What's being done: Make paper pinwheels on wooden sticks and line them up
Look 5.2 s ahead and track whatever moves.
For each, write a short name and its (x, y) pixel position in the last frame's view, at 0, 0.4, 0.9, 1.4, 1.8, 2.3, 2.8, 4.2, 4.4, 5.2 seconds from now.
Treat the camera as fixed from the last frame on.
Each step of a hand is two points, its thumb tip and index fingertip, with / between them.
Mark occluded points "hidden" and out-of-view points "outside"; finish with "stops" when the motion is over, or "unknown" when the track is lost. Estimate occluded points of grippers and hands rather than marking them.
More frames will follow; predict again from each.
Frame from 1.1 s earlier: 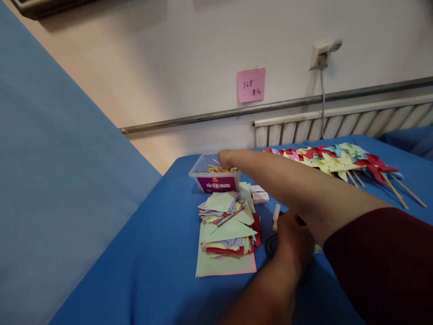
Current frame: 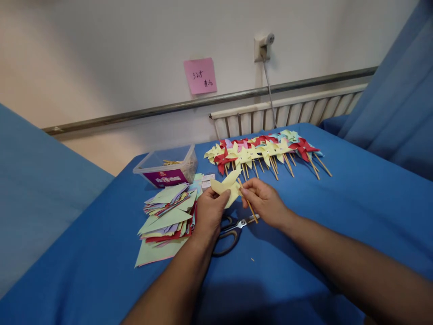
wooden stick: (248, 202) (245, 208) (245, 208) (245, 210) (246, 193) (245, 206) (245, 211) stops
right hand: (241, 191)/(240, 193) (236, 196)/(239, 202) (237, 197)/(241, 201) (235, 201)/(241, 203) (246, 186)/(249, 190) (241, 212)/(235, 211) (235, 204)/(238, 199) (236, 197)/(240, 207) stops

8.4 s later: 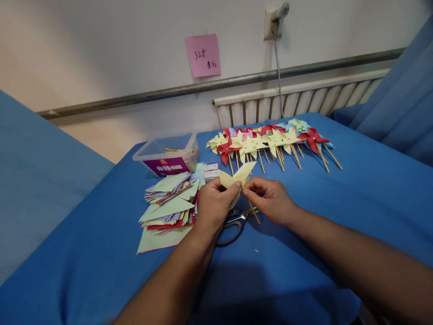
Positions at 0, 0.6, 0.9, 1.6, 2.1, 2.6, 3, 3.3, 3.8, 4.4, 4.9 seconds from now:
yellow paper pinwheel head: (237, 178) (237, 178) (237, 178) (236, 179) (232, 176) (233, 174) (235, 173) (238, 175) (240, 172) (241, 170) (237, 177)
wooden stick: (250, 204) (252, 203) (251, 203) (251, 206) (243, 193) (244, 191) (248, 192) (247, 195) (244, 196) (243, 196) (239, 202)
left hand: (243, 183)/(239, 183) (244, 182)/(239, 181) (247, 183)/(240, 180) (241, 182)/(236, 183) (234, 175)/(230, 179) (236, 178)/(231, 178) (240, 179)/(235, 174) (239, 180)/(233, 173) (230, 175)/(223, 169) (239, 178)/(239, 179) (236, 177)/(235, 179)
right hand: (244, 192)/(246, 199) (242, 189)/(248, 195) (243, 188)/(248, 196) (241, 193)/(246, 198) (242, 192)/(245, 196) (242, 191)/(246, 195) (244, 186)/(245, 191) (243, 185)/(245, 191) (239, 187)/(241, 191) (241, 189)/(240, 191) (237, 198)/(237, 199)

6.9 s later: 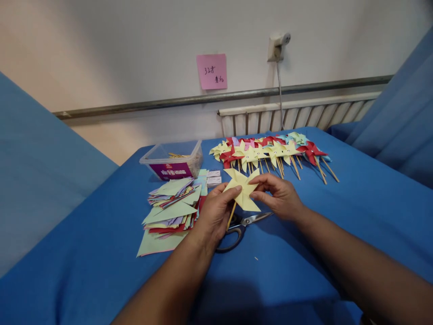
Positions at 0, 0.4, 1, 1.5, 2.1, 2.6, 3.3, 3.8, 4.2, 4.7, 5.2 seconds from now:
yellow paper pinwheel head: (243, 188) (243, 190) (243, 192) (246, 190) (249, 193) (251, 195) (244, 190) (243, 187) (241, 192) (238, 191) (238, 190)
left hand: (244, 188)/(242, 183) (246, 191)/(244, 186) (246, 191)/(244, 186) (247, 191)/(246, 185) (249, 192)/(244, 191) (251, 194)/(246, 194) (250, 193)/(243, 198) (245, 187)/(241, 188) (243, 188)/(237, 185) (243, 189)/(240, 185) (243, 189)/(241, 186)
right hand: (251, 196)/(250, 185) (250, 200)/(252, 194) (252, 199)/(252, 189) (253, 192)/(254, 172) (259, 180)/(258, 186) (264, 175)/(256, 179) (257, 188)/(248, 178) (252, 193)/(253, 172) (240, 206)/(241, 181) (244, 201)/(242, 183) (246, 200)/(248, 196)

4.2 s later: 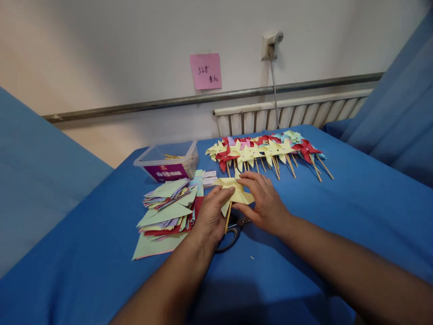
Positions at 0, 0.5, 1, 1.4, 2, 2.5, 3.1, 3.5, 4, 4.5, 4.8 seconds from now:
yellow paper pinwheel head: (236, 192) (233, 192) (233, 191) (233, 189) (233, 191) (230, 189) (240, 193) (245, 188) stops
wooden stick: (229, 213) (229, 218) (229, 218) (228, 217) (229, 219) (227, 217) (229, 221) (236, 214) (237, 218) (237, 219) (234, 217)
left hand: (237, 188)/(232, 186) (238, 190)/(234, 186) (237, 189)/(236, 186) (236, 189)/(236, 184) (238, 190)/(236, 184) (234, 188)/(232, 185) (247, 194)/(244, 187) (242, 189)/(244, 190) (244, 192)/(246, 191) (245, 191)/(248, 194) (247, 192)/(242, 195)
right hand: (235, 207)/(236, 182) (239, 201)/(236, 184) (241, 200)/(243, 196) (245, 199)/(242, 194) (245, 196)/(247, 196) (246, 188)/(251, 188) (244, 189)/(246, 189) (249, 186)/(243, 181) stops

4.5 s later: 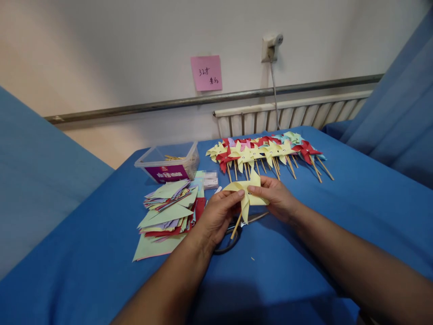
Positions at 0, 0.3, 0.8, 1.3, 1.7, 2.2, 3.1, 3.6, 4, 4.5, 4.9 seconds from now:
yellow paper pinwheel head: (246, 191) (246, 190) (247, 188) (245, 190) (244, 192) (239, 191) (229, 186) (230, 186) (226, 183) (228, 178) (242, 162)
wooden stick: (238, 220) (235, 217) (234, 218) (232, 220) (234, 220) (228, 222) (238, 206) (240, 205) (236, 202) (236, 197) (245, 179)
left hand: (246, 192)/(248, 194) (248, 193)/(243, 196) (249, 196)/(244, 198) (241, 187)/(243, 199) (244, 191)/(245, 193) (242, 191)/(241, 186) (230, 184)/(227, 183) (231, 184)/(227, 180) (227, 183)/(223, 181) (228, 182)/(225, 179) (235, 188)/(233, 184)
right hand: (248, 189)/(244, 186) (248, 187)/(246, 184) (246, 188)/(247, 185) (248, 187)/(247, 184) (247, 189)/(245, 185) (256, 175)/(248, 184) (235, 211)/(241, 217) (237, 208)/(241, 214) (235, 211)/(239, 211) (234, 206)/(241, 206) (241, 187)/(246, 191)

